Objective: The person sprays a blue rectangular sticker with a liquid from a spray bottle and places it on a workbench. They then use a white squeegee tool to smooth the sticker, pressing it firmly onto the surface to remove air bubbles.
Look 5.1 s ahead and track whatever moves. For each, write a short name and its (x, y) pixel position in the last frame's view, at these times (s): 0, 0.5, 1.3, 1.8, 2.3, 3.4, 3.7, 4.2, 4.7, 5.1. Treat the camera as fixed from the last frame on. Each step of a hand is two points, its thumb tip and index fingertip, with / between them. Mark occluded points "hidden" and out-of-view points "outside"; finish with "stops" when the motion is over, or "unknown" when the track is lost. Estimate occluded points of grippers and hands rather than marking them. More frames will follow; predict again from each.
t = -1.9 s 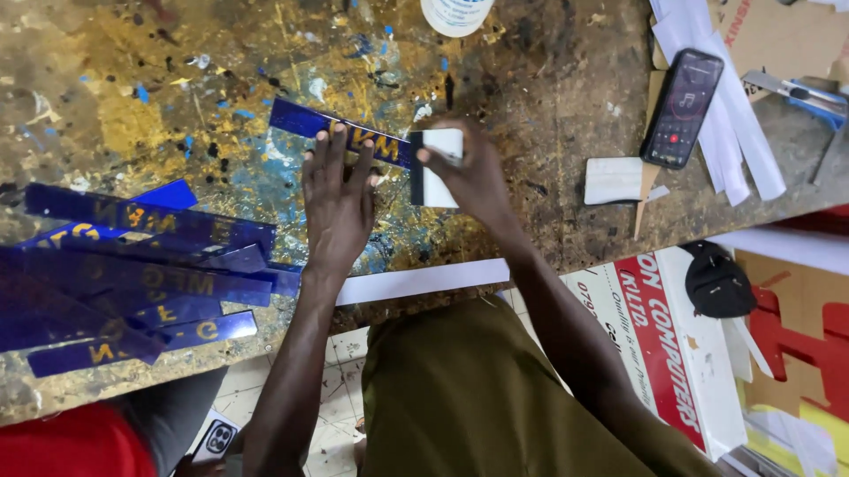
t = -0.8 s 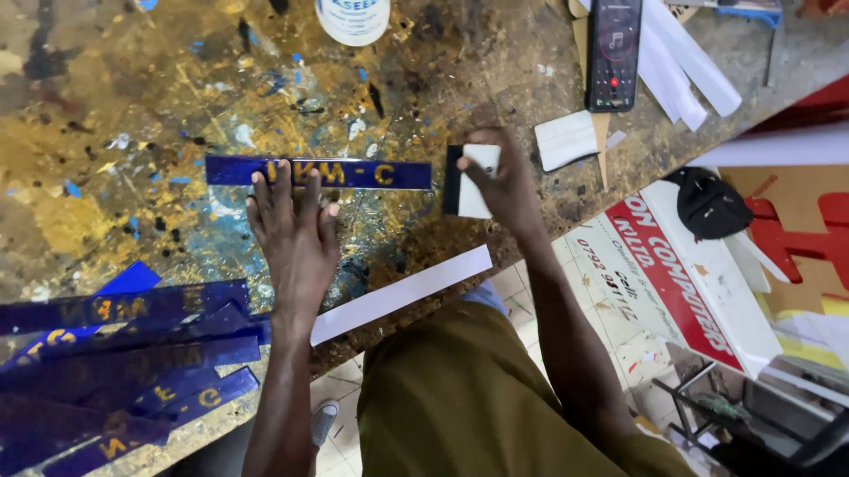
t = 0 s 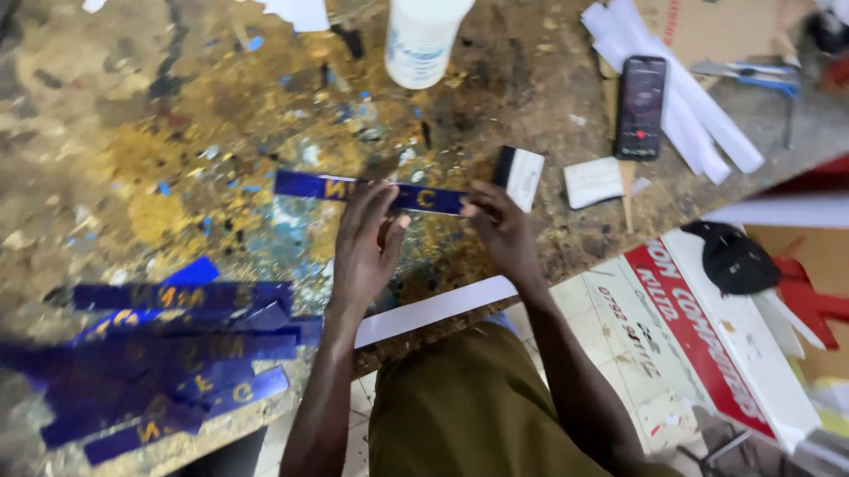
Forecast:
blue sticker strip with gold letters: (374, 193) (360, 196) (360, 196) (360, 196) (360, 192) (356, 188) (363, 180) (423, 211) (426, 231) (427, 234)
white squeegee with black felt edge: (519, 178) (519, 178) (519, 178) (519, 178) (519, 178) (519, 178) (519, 178) (519, 178) (521, 182) (557, 198)
blue utility knife: (749, 76) (749, 76) (733, 77) (566, 189) (506, 240) (505, 248) (520, 231) (571, 89) stops
left hand: (394, 215)/(388, 187) (538, 224)/(551, 214) (700, 121)/(698, 109) (522, 199)/(528, 183) (435, 228)/(437, 209) (428, 208)/(439, 194) (431, 197)/(450, 186) (496, 183)/(505, 182) (494, 200)/(501, 195) (489, 250)/(473, 220)
right hand: (465, 208)/(472, 183) (488, 206)/(488, 186) (718, 104)/(737, 72) (574, 196)/(565, 187) (517, 250)/(511, 248) (518, 252)/(505, 245) (533, 239)/(519, 230) (514, 192)/(527, 143) (513, 188)/(522, 132) (554, 186)/(553, 184)

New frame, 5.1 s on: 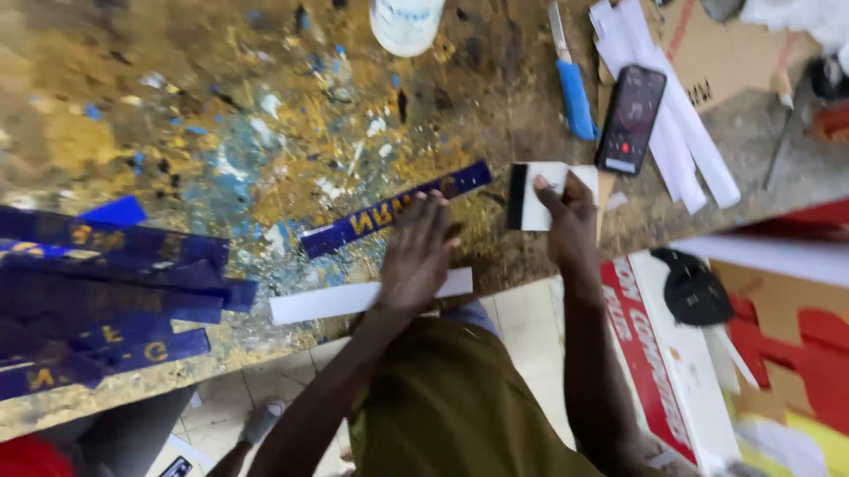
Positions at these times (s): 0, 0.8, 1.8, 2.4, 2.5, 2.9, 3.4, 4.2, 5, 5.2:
white squeegee with black felt edge: (539, 196) (527, 159) (522, 164) (514, 161) (505, 157) (471, 166) (474, 170) (421, 184) (409, 199) (463, 178)
left hand: (458, 238)/(446, 203) (448, 242)/(421, 194) (507, 216)/(486, 175) (482, 229)/(468, 189) (473, 235)/(461, 193) (476, 239)/(459, 196) (398, 239)/(381, 203) (396, 242)/(396, 214) stops
right hand: (538, 183)/(538, 181) (514, 140)/(533, 150) (517, 145)/(533, 124) (508, 146)/(520, 126) (497, 145)/(514, 121) (460, 160)/(490, 121) (460, 159)/(489, 129) (411, 177)/(431, 144) (399, 190)/(417, 146) (447, 167)/(477, 132)

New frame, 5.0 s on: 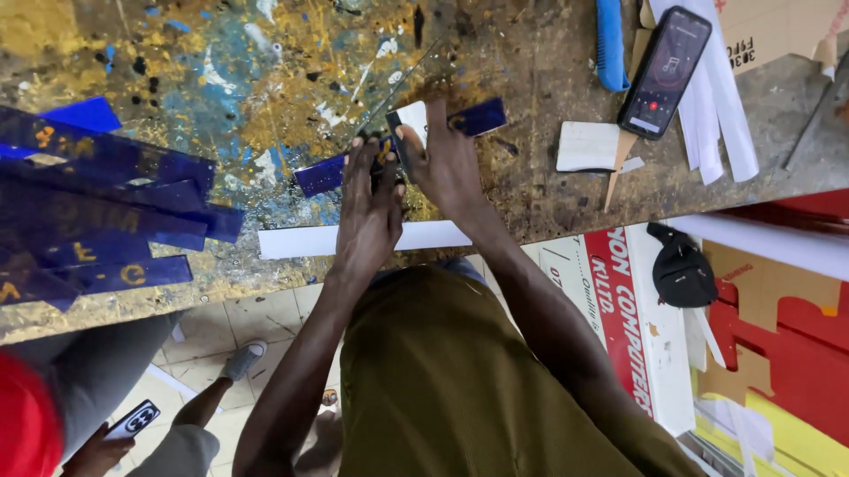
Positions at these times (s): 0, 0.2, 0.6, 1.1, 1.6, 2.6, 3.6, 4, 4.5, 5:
white squeegee with black felt edge: (414, 138) (475, 121) (427, 130) (488, 130) (504, 113) (490, 119) (462, 135) (418, 147) (509, 130) (505, 129)
left hand: (401, 185)/(396, 155) (397, 187)/(395, 155) (398, 187)/(387, 150) (439, 193)/(437, 143) (445, 200)/(420, 150) (367, 213)/(338, 178) (323, 210)/(322, 186) (322, 211)/(320, 189) (429, 209)/(408, 165) (429, 209)/(398, 165)
right hand: (404, 127)/(429, 77) (459, 105)/(496, 70) (411, 119)/(443, 94) (466, 109)/(513, 81) (491, 98)/(525, 62) (467, 115)/(500, 63) (426, 134)/(467, 85) (389, 149)/(421, 118) (489, 117)/(531, 72) (487, 116)/(525, 70)

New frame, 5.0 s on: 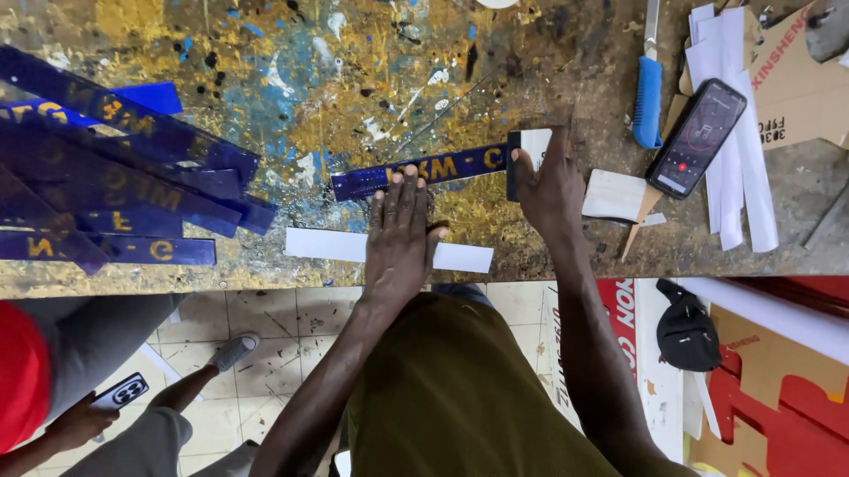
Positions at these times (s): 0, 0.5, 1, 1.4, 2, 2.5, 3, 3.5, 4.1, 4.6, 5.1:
blue sticker strip with gold letters: (432, 170) (430, 166) (431, 169) (434, 171) (427, 173) (466, 167) stops
white squeegee with black felt edge: (533, 164) (532, 161) (534, 161) (467, 169) (455, 166) (539, 159) (448, 159) (528, 170) (419, 166) (407, 163) (478, 168)
left hand: (448, 229)/(425, 183) (486, 219)/(472, 171) (432, 225)/(412, 181) (404, 227)/(382, 185) (357, 222)/(352, 198) (385, 198)/(383, 178) (377, 193)/(380, 177) (364, 176)/(371, 174) (362, 167)/(364, 173) stops
right hand: (518, 150)/(560, 113) (515, 147)/(559, 109) (523, 145)/(557, 108) (436, 166)/(481, 129) (425, 152)/(468, 116) (523, 144)/(569, 103) (425, 156)/(458, 125) (502, 151)/(546, 127) (402, 152)/(442, 132) (383, 151)/(421, 134) (451, 153)/(484, 135)

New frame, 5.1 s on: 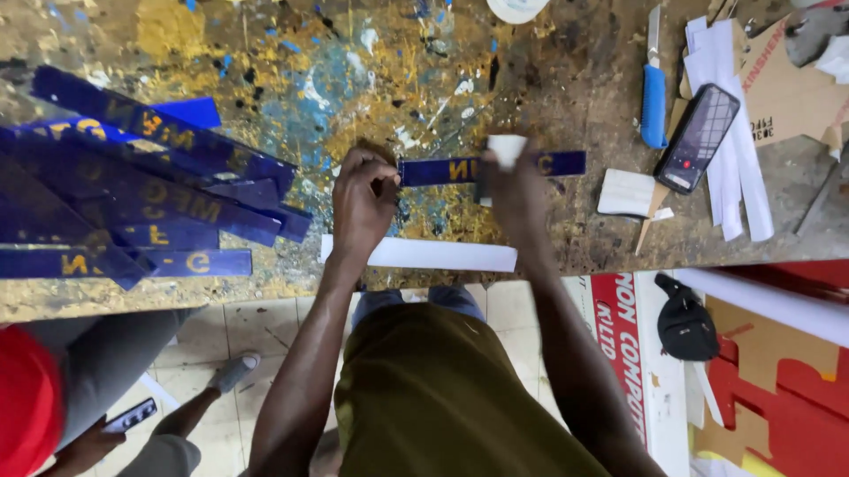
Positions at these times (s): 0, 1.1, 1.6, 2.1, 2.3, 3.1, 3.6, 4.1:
blue sticker strip with gold letters: (492, 168) (524, 169) (524, 169) (515, 162) (521, 161) (554, 159) stops
white squeegee with black felt edge: (503, 168) (483, 179) (536, 167) (568, 165) (470, 164) (504, 181) (510, 176) (523, 173)
left hand: (393, 170)/(397, 175) (447, 125)/(463, 147) (401, 87)/(384, 8) (411, 171)/(405, 176) (413, 168)/(407, 173) (439, 144)/(430, 156) (406, 73)/(419, 88) (348, 56)/(358, 71)
right hand: (478, 155)/(506, 137) (480, 184)/(497, 124) (536, 157)/(566, 115) (545, 164)/(585, 131) (449, 170)/(479, 145) (511, 175)/(539, 133) (509, 171)/(526, 132) (525, 164)/(533, 138)

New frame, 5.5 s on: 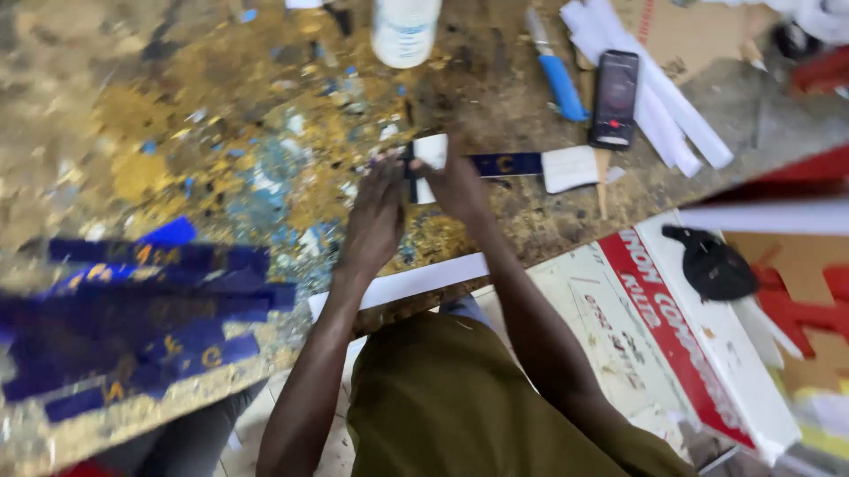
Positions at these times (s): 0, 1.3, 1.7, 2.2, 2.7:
blue sticker strip with gold letters: (458, 166) (505, 147) (518, 142) (496, 147) (489, 158)
white squeegee with black felt edge: (427, 168) (565, 189) (562, 210) (559, 220) (552, 226)
left hand: (402, 199)/(404, 164) (532, 205)/(522, 164) (536, 201)/(539, 167) (532, 195)/(549, 168) (510, 197)/(542, 165)
right hand: (411, 159)/(452, 121) (562, 181)/(570, 157) (558, 205)/(549, 176) (558, 210)/(551, 185) (551, 220)/(552, 183)

